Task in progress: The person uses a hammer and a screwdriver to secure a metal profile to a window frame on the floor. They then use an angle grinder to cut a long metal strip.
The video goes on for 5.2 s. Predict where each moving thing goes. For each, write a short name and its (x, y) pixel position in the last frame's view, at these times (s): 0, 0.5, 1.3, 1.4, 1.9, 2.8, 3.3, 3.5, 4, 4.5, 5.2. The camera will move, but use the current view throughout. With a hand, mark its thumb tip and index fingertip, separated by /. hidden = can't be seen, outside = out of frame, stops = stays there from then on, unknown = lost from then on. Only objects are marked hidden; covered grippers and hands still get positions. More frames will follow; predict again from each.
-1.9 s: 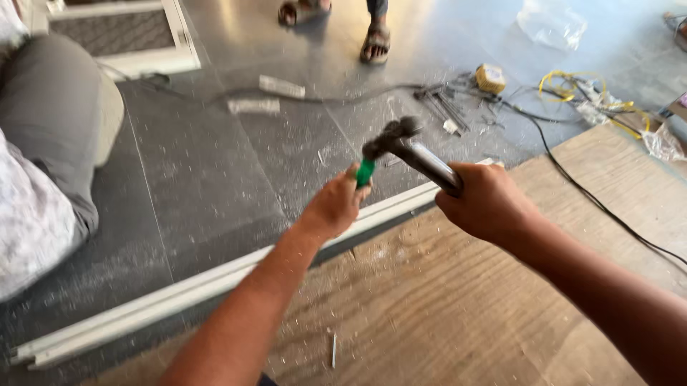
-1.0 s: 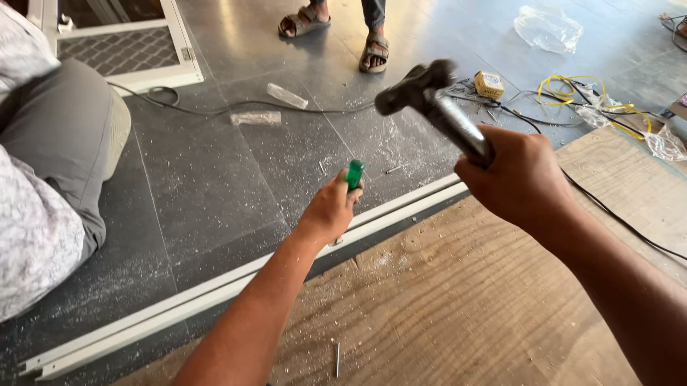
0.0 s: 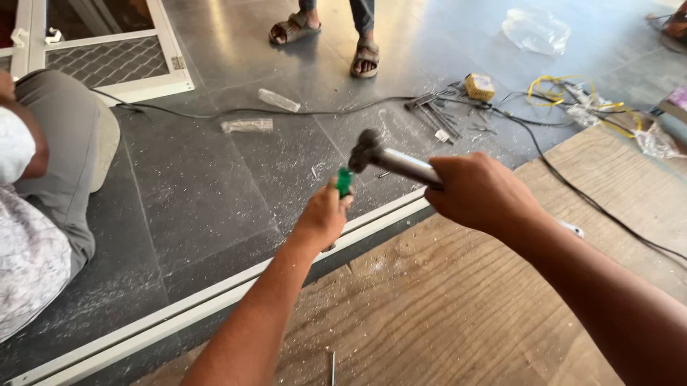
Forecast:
steel ball-peen hammer: (432, 177) (436, 185) (432, 202) (436, 256) (466, 328) (460, 308) (460, 308) (460, 308) (465, 314) (449, 309) (399, 269)
green-handled screwdriver: (339, 204) (339, 199) (313, 182) (333, 198) (330, 338) stops
white metal profile with open slot: (311, 257) (311, 257) (311, 257) (311, 257) (311, 257) (286, 191) (289, 199) (291, 200) (305, 222) (317, 241) (312, 239)
left hand: (344, 196)/(346, 195) (352, 190)/(347, 191) (324, 171)/(327, 169) (343, 198)/(338, 200) (339, 287)/(327, 270) (302, 270)/(295, 255) (302, 273)/(297, 258) (304, 274)/(298, 259) (312, 287)/(305, 264) (330, 292)/(316, 267) (330, 295)/(318, 270)
right hand: (429, 188)/(434, 186) (433, 197)/(446, 204) (420, 214)/(429, 221) (420, 256)/(428, 262) (455, 334)/(466, 346) (346, 361)/(342, 355) (350, 356)/(350, 347) (352, 358)/(351, 349) (444, 305)/(465, 285) (420, 277)/(427, 267) (373, 274)/(368, 248)

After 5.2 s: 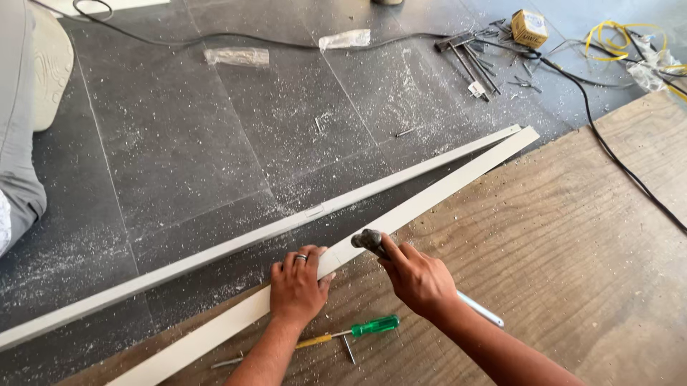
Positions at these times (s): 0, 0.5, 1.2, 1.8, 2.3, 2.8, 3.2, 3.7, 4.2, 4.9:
steel ball-peen hammer: (421, 277) (421, 285) (451, 307) stops
green-handled screwdriver: (324, 338) (324, 338) (324, 338) (323, 339) (436, 258) (399, 245) (343, 256) (339, 254) (352, 199) (320, 247)
white metal profile with open slot: (323, 264) (325, 262) (312, 243) (291, 230) (286, 245) (280, 248) (280, 243) (292, 238) (283, 241) (289, 239)
left hand: (329, 277)/(319, 248) (329, 276)/(318, 248) (315, 246)/(309, 235) (298, 246)/(295, 229) (302, 255)/(300, 235) (299, 256)/(297, 236) stops
right hand: (382, 263)/(379, 232) (375, 272)/(374, 242) (421, 272)/(426, 256) (350, 349)/(337, 326) (467, 272)/(460, 260) (417, 247)/(420, 249) (346, 254)/(350, 261) (332, 244)/(314, 245) (355, 183)/(374, 205) (316, 234)/(317, 256)

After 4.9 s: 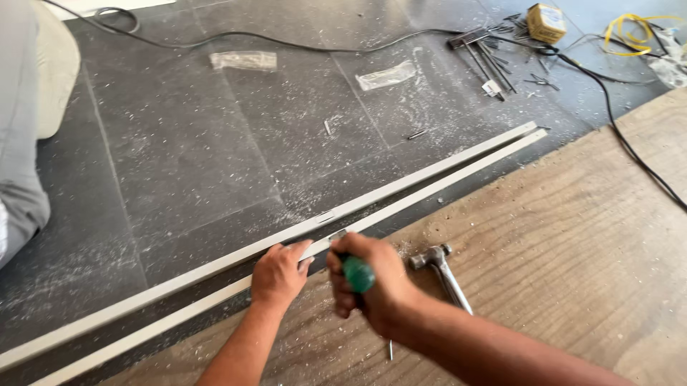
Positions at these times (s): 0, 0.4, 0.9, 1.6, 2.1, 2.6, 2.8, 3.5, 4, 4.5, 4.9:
green-handled screwdriver: (348, 262) (334, 263) (324, 263) (405, 184) (405, 191) (385, 229) (375, 238) (393, 222) (427, 167) (355, 233) (392, 154)
right hand: (337, 243)/(339, 266) (332, 240)/(323, 264) (324, 248)/(313, 272) (400, 171)/(404, 178) (388, 181)/(400, 185) (363, 208)/(409, 207) (356, 228)/(367, 217) (363, 219)/(375, 239) (396, 173)/(392, 186) (349, 227)/(360, 237) (364, 170)/(368, 187)

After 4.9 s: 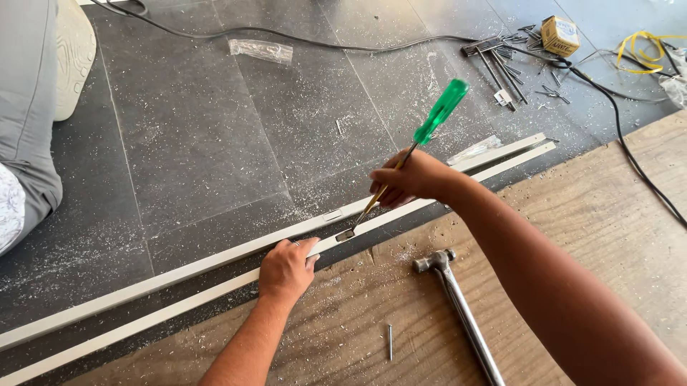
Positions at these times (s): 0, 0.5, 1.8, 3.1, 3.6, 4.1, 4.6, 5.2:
green-handled screwdriver: (404, 160) (437, 171) (417, 177) (415, 243) (422, 297) (423, 230) (421, 182) (351, 249)
right hand: (374, 174)/(377, 191) (408, 174)/(401, 190) (380, 191)/(379, 199) (373, 244)/(374, 242) (386, 281)/(377, 272) (380, 226)/(386, 230) (407, 169)/(404, 187) (334, 249)/(341, 234)

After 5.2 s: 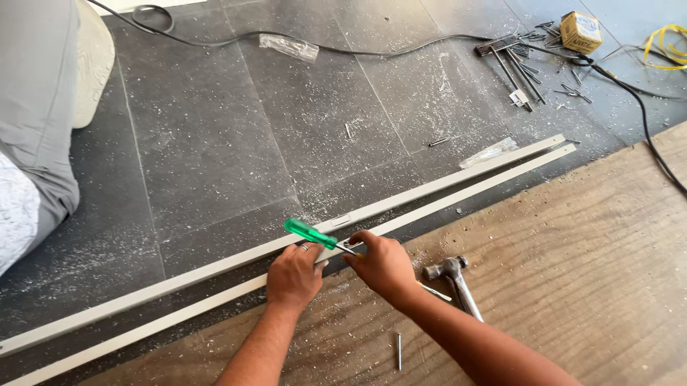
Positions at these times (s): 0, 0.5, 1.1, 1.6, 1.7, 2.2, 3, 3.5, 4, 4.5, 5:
steel ball-peen hammer: (473, 312) (473, 312) (473, 312) (473, 312) (473, 312) (481, 335) (476, 333) stops
green-handled screwdriver: (362, 257) (406, 228) (509, 259) (516, 274) (512, 277) (519, 292) (489, 179) (383, 186) (379, 185) (375, 186) (350, 198)
white metal profile with outlined slot: (315, 232) (315, 232) (313, 231) (314, 231) (313, 231) (314, 233) (317, 242) (315, 242) (315, 242) (315, 242) (320, 270)
small metal cutout piece: (352, 243) (412, 254) (482, 267) stops
left hand: (325, 264)/(321, 248) (325, 263)/(321, 242) (333, 267)/(309, 214) (325, 266)/(305, 218) (324, 266)/(305, 217) (332, 265)/(308, 219) (313, 246)/(313, 233) (315, 248)/(315, 232) (315, 249)/(315, 233) (314, 250)/(315, 234) (384, 191)/(363, 131)
right hand: (344, 257)/(352, 242) (377, 213)/(383, 220) (499, 246)/(502, 247) (504, 267)/(507, 262) (502, 270)/(508, 261) (457, 317)/(472, 301) (476, 200)/(475, 191) (374, 201)/(375, 190) (372, 199)/(373, 190) (369, 202)/(370, 193) (346, 207)/(351, 198)

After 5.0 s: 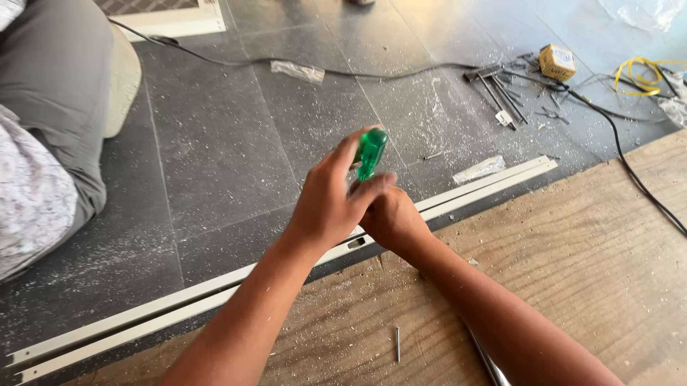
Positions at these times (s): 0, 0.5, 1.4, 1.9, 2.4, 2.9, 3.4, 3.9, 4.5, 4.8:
steel ball-peen hammer: (472, 338) (472, 338) (551, 158) (531, 127) (520, 209) (448, 306) (467, 309) (470, 318) stops
green-handled screwdriver: (361, 188) (366, 185) (387, 183) (380, 181) (334, 179) (248, 233) (233, 282) (238, 289) (246, 292) (246, 296)
white metal profile with outlined slot: (317, 246) (317, 246) (317, 246) (317, 246) (317, 246) (316, 202) (318, 268) (317, 271) (316, 258) (321, 263)
left hand: (390, 178)/(372, 131) (389, 154)/(383, 145) (411, 159)/(401, 156) (401, 159)/(390, 160) (361, 157)/(346, 142) (299, 219)/(284, 208) (300, 279)/(293, 265) (291, 284)/(288, 276) (287, 274)/(289, 265) (297, 274)/(300, 267)
right hand: (354, 204)/(359, 196) (448, 247)/(467, 246) (504, 162)/(525, 144) (494, 145)/(510, 127) (490, 201)/(507, 205) (432, 298)/(436, 298) (446, 288)/(450, 291) (443, 292)/(447, 291) stops

